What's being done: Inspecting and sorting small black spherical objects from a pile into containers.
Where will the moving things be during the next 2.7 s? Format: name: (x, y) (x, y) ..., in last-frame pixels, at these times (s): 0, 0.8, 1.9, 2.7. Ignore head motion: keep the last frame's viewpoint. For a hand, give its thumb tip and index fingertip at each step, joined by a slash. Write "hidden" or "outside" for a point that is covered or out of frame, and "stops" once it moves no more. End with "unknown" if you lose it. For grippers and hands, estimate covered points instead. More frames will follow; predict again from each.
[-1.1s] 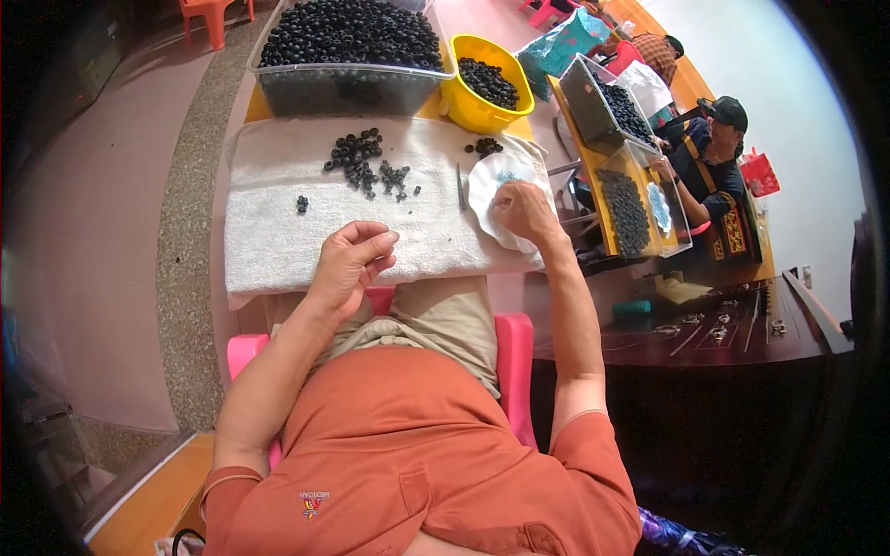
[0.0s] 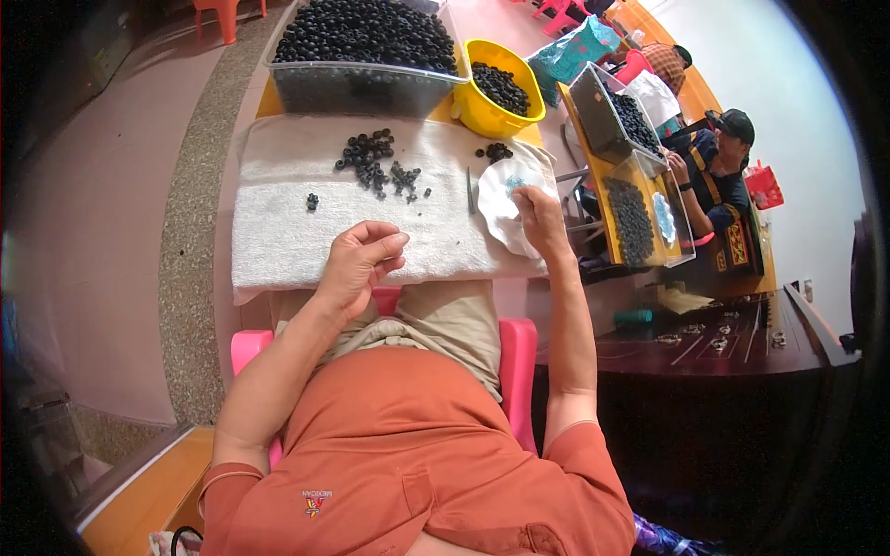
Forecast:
tiny pale blue bead: hidden (480, 210) (416, 235) (420, 240)
left hand: (399, 238)/(396, 233) (405, 242)/(407, 238) (412, 242)/(416, 242) (416, 246)/(416, 249)
right hand: (515, 197)/(515, 195) (482, 222)/(483, 211) (423, 239)/(419, 238) (425, 245)/(426, 237)

